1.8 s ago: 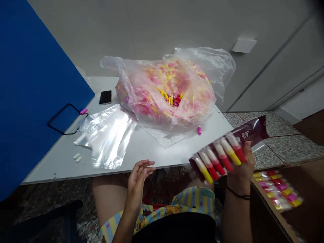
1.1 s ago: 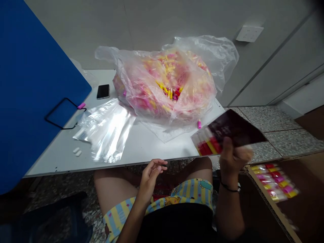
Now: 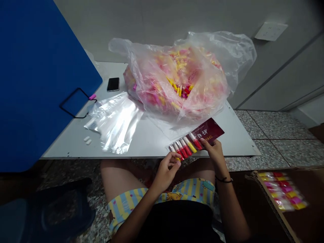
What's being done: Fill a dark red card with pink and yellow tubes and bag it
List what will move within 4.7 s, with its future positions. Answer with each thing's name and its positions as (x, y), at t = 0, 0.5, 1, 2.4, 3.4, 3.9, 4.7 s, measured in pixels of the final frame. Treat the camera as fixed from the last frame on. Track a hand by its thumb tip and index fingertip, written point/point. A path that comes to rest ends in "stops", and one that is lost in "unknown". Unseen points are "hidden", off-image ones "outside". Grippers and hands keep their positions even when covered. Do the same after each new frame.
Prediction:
dark red card: (198, 140) (181, 142) (173, 141) stops
clear bag of red and yellow tubes: (186, 147) (171, 145) (164, 144) (164, 144) (164, 144) (164, 144) hidden
yellow tube with white cap: hidden hidden hidden (208, 128) (205, 129) (209, 132) (184, 141)
left hand: (180, 162)/(181, 158) (178, 162)/(180, 150) (182, 145)/(178, 132) (186, 149)/(177, 132) stops
right hand: (200, 138)/(202, 140) (201, 144)/(198, 151) (192, 128)/(189, 132) (207, 126)/(212, 124) (206, 131)/(211, 141) (210, 133)/(216, 125) (189, 134)/(185, 134)

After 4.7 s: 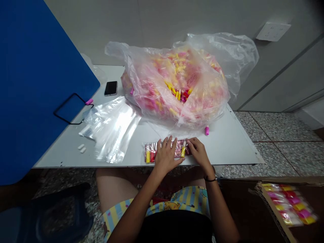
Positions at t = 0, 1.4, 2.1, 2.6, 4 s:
dark red card: (171, 150) (176, 148) (240, 130) (232, 137) (228, 151)
clear bag of red and yellow tubes: hidden (162, 151) (160, 153) (160, 154) (182, 185)
yellow tube with white cap: (183, 149) (176, 151) (173, 152) hidden (188, 173)
right hand: (189, 142)/(184, 141) (192, 140)/(193, 144) (255, 152)/(264, 155) (234, 158)/(252, 153) (197, 171)/(191, 171)

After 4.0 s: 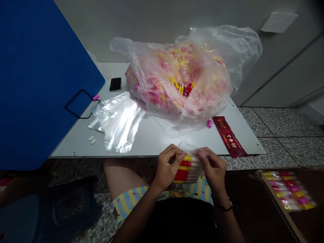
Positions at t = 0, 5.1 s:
left hand: (184, 155)/(187, 157) (127, 140)/(128, 129)
right hand: (200, 156)/(195, 155) (162, 160)/(155, 160)

